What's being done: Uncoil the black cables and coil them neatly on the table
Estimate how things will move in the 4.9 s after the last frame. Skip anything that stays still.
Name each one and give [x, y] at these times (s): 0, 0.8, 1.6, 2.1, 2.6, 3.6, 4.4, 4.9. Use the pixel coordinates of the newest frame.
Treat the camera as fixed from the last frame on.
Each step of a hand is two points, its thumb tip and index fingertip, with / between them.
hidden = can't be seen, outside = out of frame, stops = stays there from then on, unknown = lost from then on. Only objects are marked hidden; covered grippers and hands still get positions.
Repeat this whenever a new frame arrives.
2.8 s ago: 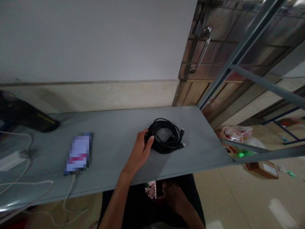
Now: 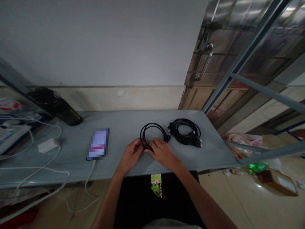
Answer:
black cable: [153, 135] [157, 134] [144, 146] [169, 178] [167, 153] [136, 146] [144, 139] [144, 139]
left hand: [145, 144]/[146, 145] [149, 145]/[148, 149] [107, 151]/[110, 149] [78, 158]/[87, 157] [120, 157]/[123, 151] [130, 146]/[133, 149] [141, 145]/[139, 151] [139, 147]/[133, 156]
right hand: [145, 151]/[149, 145] [149, 147]/[152, 147] [194, 149]/[187, 158] unknown

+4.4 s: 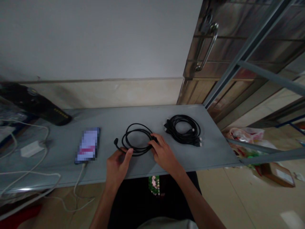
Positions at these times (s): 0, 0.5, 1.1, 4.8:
black cable: [137, 140] [137, 140] [136, 139] [128, 143]
left hand: [133, 148]/[132, 153] [131, 150]/[125, 159] [143, 157]/[144, 149] [196, 153]/[199, 153]
right hand: [155, 148]/[147, 145] [155, 148]/[147, 145] [156, 149]/[145, 144] [182, 165]/[191, 141]

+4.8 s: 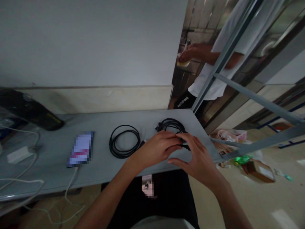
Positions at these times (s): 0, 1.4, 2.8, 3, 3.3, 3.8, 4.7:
black cable: hidden [172, 134] [176, 162] [155, 168] [145, 171] [136, 159] [123, 141]
left hand: [180, 148]/[183, 149] [143, 160]/[149, 152] [128, 167]/[133, 155] [132, 164]/[138, 155] [132, 162]/[139, 151] [117, 166]/[128, 150] [113, 142]/[103, 135]
right hand: [167, 158]/[175, 138] [178, 153]/[172, 158] [222, 175]/[198, 168] [179, 184]/[161, 179] [150, 188]/[141, 182] [122, 222]/[136, 211] [133, 151]/[132, 148]

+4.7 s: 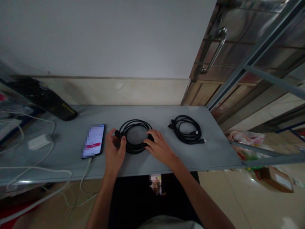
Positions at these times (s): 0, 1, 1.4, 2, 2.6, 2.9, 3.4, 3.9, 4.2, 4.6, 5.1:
black cable: hidden hidden hidden hidden hidden hidden [189, 123] [220, 115] [254, 110] [207, 121] [189, 142]
left hand: [125, 137]/[116, 129] [145, 149]/[142, 143] [145, 147]/[143, 142] [142, 144]/[142, 138] [142, 144]/[141, 138] [141, 144]/[140, 136] [141, 145]/[140, 136] [142, 146]/[142, 140] [143, 148]/[145, 142] [170, 148]/[166, 133] [171, 140]/[168, 133]
right hand: [145, 147]/[144, 144] [166, 139]/[167, 129] [181, 137]/[181, 132] [183, 136]/[183, 136] [184, 136]/[185, 135] [183, 137]/[184, 136] [188, 124]/[190, 128] [248, 111]/[241, 127] outside/[280, 132] [206, 127]/[207, 133] [197, 130]/[197, 138]

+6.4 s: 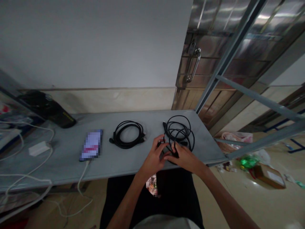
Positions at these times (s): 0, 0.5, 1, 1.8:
black cable: [177, 137] [182, 132] [245, 125] [222, 140]
black cable: hidden hidden [182, 134] [173, 133]
left hand: [166, 153]/[170, 145] [167, 152]/[162, 137] [162, 145]/[161, 138] [199, 149]/[195, 126]
right hand: [165, 157]/[171, 152] [180, 145]/[187, 151] [257, 125]/[281, 146] [245, 145]/[252, 161]

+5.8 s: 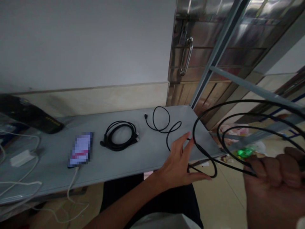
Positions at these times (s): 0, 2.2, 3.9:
black cable: [248, 137] [216, 138] [156, 151]
left hand: [212, 187]/[195, 140] [154, 138]/[152, 128] [47, 176]/[53, 167]
right hand: outside/[294, 163] [238, 149]/[236, 167] unknown

